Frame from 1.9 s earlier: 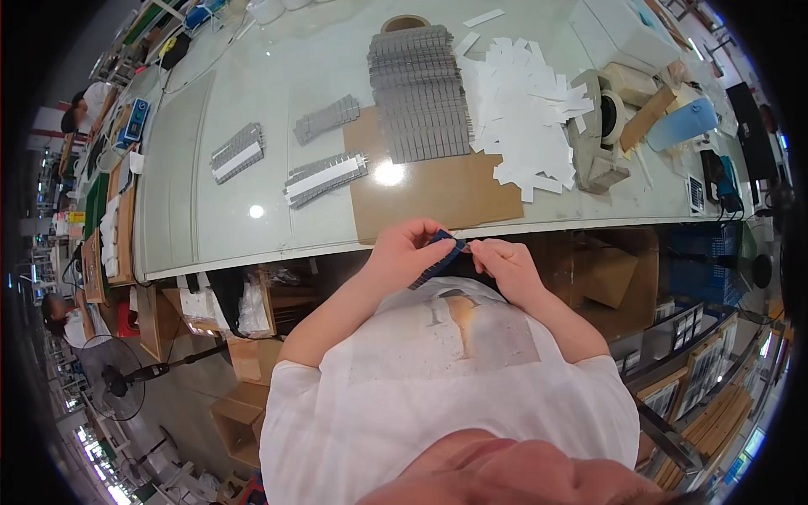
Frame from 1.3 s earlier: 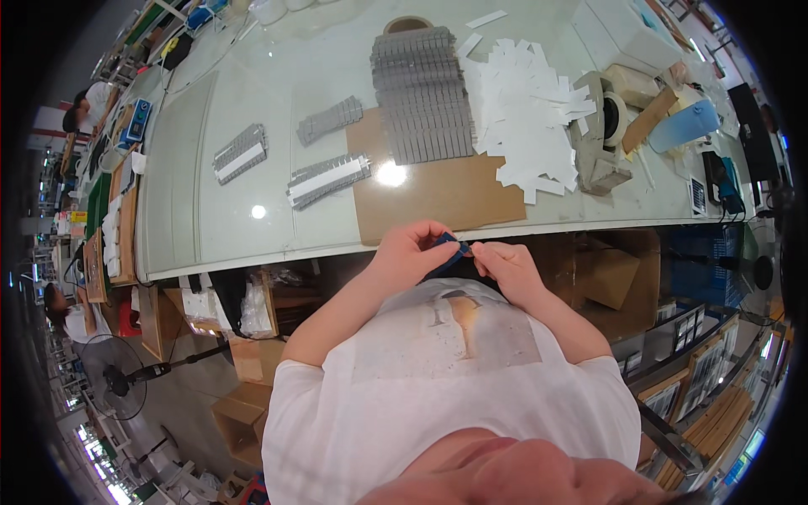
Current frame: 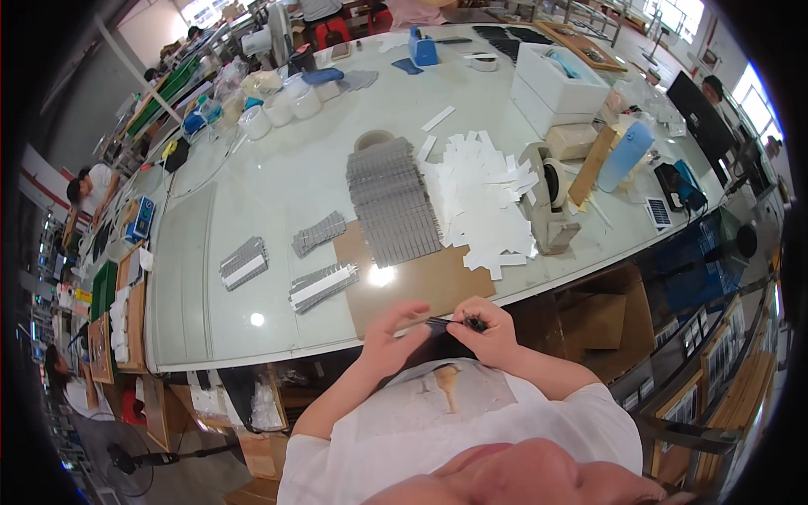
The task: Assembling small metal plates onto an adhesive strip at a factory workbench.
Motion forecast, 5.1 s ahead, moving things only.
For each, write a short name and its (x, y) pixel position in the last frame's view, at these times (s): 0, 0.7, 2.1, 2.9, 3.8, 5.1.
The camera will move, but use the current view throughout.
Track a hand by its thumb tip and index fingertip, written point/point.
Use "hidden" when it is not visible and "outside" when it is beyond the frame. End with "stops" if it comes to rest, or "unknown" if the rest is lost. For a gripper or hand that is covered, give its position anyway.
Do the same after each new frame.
gray metal plate strip with white backing: (423, 324) (388, 306) (331, 279) (318, 281) stops
green thread snips: (475, 324) (514, 304) (591, 213) stops
gray segmented metal plate strip: hidden hidden (412, 252) (414, 251) (421, 275) (422, 284)
white paper strip: hidden hidden hidden hidden (498, 268) (457, 324)
left hand: (429, 329)/(432, 320) (389, 311)/(394, 303) (330, 302)/(315, 266) (399, 329)/(398, 322) (429, 325)/(409, 290) (450, 321)/(437, 296)
right hand: (448, 329)/(456, 323) (499, 301)/(501, 289) (478, 284)/(477, 274) (446, 244)/(445, 240) (498, 283)/(508, 260) (455, 308)/(457, 305)

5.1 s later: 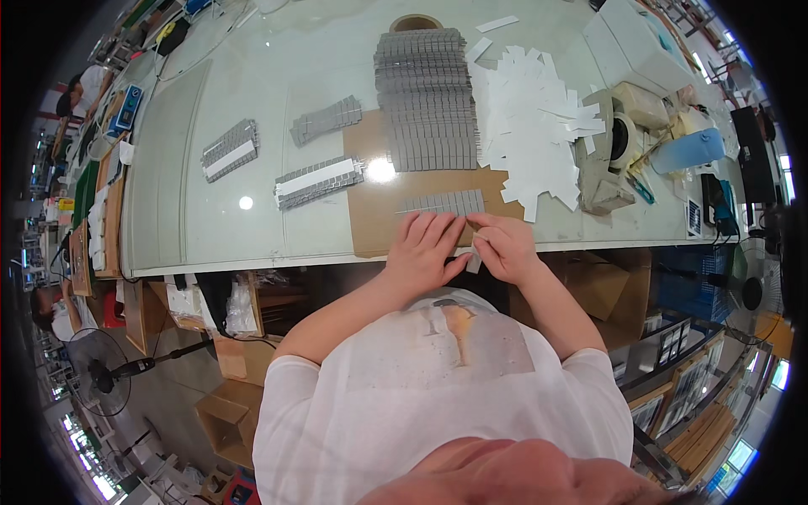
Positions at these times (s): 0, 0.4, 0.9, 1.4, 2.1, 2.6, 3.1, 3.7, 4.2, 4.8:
white paper strip: (475, 260) (476, 260) (482, 254) (481, 255) (499, 255) (440, 211) stops
left hand: (466, 254)/(459, 221) (464, 252)/(455, 222) (467, 255)/(463, 218) (473, 264)/(471, 218) (415, 256)/(411, 235) (417, 255)/(412, 228) (417, 255)/(413, 227) (417, 255)/(414, 227) (416, 253)/(413, 226) (419, 260)/(416, 236)
right hand: (476, 241)/(479, 238) (472, 246)/(475, 241) (483, 236)/(486, 235) (485, 233)/(487, 233) (511, 230)/(513, 212) (481, 198)/(479, 190) (478, 195)/(476, 190) (488, 198)/(489, 187) (624, 179)/(623, 182) (615, 241)/(612, 246)

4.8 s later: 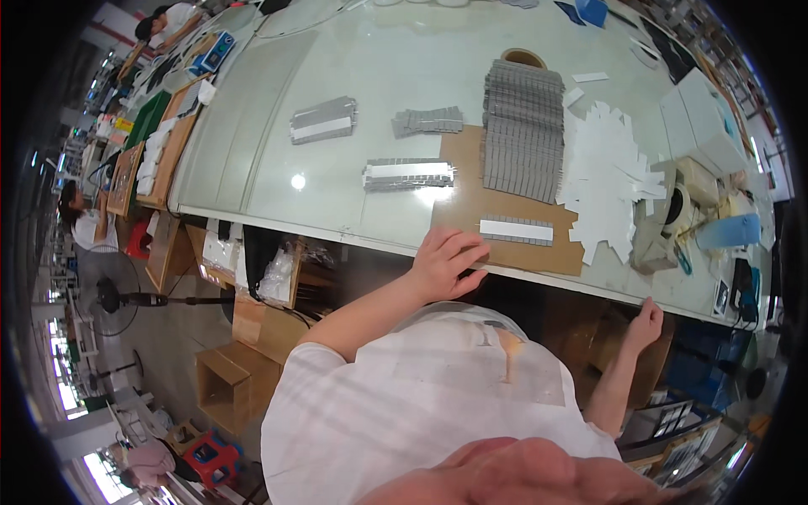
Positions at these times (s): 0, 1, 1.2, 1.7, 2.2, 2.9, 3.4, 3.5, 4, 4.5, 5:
left hand: (480, 272)/(486, 249) (510, 237)/(506, 234) (510, 236)/(504, 231) (508, 236)/(498, 230) (450, 233)/(443, 226) (467, 270)/(477, 242) (476, 271)/(486, 242) stops
right hand: (648, 301)/(644, 305) (542, 239)/(545, 241) (539, 239)/(545, 241) (535, 259)/(549, 239) (533, 262)/(546, 240) (672, 254)/(682, 254) (673, 258)/(675, 258) (672, 268)/(675, 265) (530, 268)/(524, 257) (501, 251)/(487, 239) (502, 260)/(514, 235)

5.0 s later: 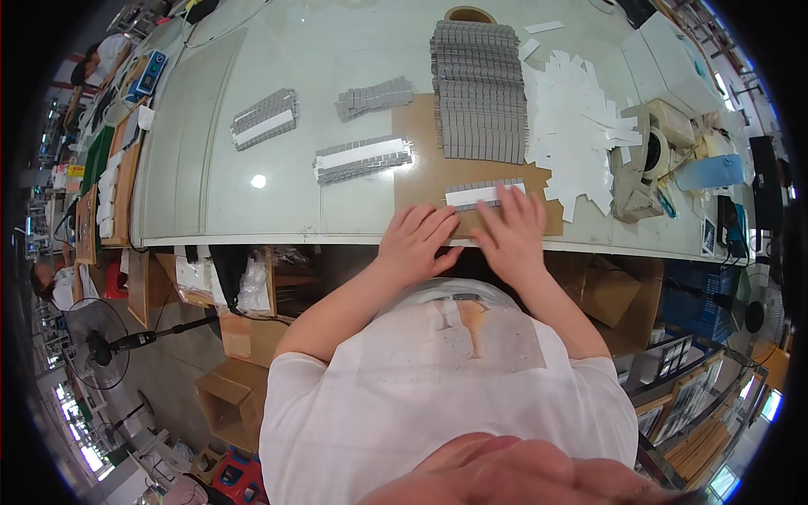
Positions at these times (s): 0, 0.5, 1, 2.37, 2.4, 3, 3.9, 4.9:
gray segmented metal plate strip: (485, 194) (414, 236) (355, 147) stops
white paper strip: (485, 194) (414, 236) (355, 147) stops
gray segmented metal plate strip: hidden (480, 151) (482, 154) (479, 207) stops
left hand: (455, 246)/(456, 218) (401, 250)/(410, 249) (331, 166)/(307, 185) (442, 254)/(442, 224) (441, 254)/(442, 225) (470, 254)/(472, 225) (469, 252)/(469, 225) (478, 253)/(482, 225)
right hand: (477, 231)/(486, 204) (494, 205)/(496, 191) (528, 163)/(526, 158) (595, 252)/(595, 245) (611, 258)/(610, 250) (489, 240)/(492, 235) (488, 242)/(490, 238) (499, 242)/(502, 238)

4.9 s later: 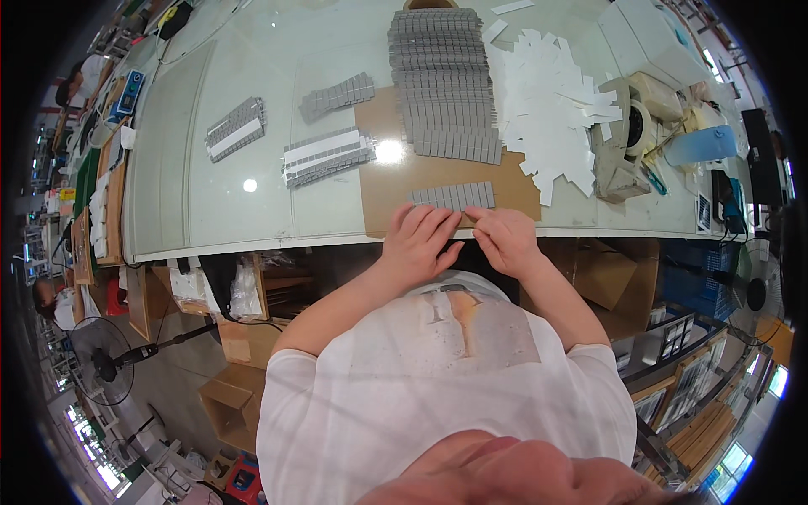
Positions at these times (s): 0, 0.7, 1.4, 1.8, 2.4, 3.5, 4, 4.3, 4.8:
white paper strip: hidden hidden hidden hidden hidden hidden (470, 231) (451, 198) (450, 200)
left hand: (456, 244)/(456, 216) (424, 245)/(427, 224) unknown
right hand: (476, 231)/(478, 228) (461, 242)/(463, 238) (447, 242)/(449, 236) (438, 245)/(441, 239) (445, 241)/(447, 235) (446, 246)/(449, 241) (508, 197)/(504, 186) (492, 186)/(492, 181) (488, 188)/(489, 184)

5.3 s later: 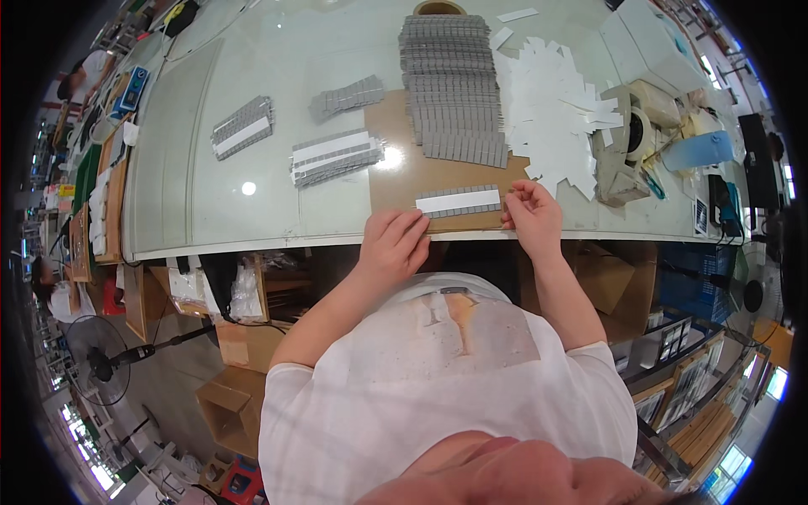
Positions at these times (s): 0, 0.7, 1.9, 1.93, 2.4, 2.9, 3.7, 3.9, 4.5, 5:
piece of clear tape: hidden hidden (462, 243) (465, 238) (459, 245) (459, 245) (466, 235) (467, 235) (446, 243) (443, 243)
left hand: (422, 238)/(428, 221) (420, 238)/(424, 220) (447, 254)/(446, 251) (446, 251)/(446, 248) (440, 250)/(452, 220) (432, 253)/(455, 215) (436, 251)/(443, 233) (440, 246)/(439, 240) (424, 250)/(440, 220) (423, 250)/(443, 216)
right hand: (506, 195)/(507, 187) (634, 165)/(632, 165) (475, 248)/(475, 236) (478, 243)/(478, 234) (472, 236)/(475, 228) (469, 237)/(470, 231) (488, 232)/(491, 229) (492, 225)/(495, 221) (458, 242)/(463, 236) (452, 239)/(456, 235)

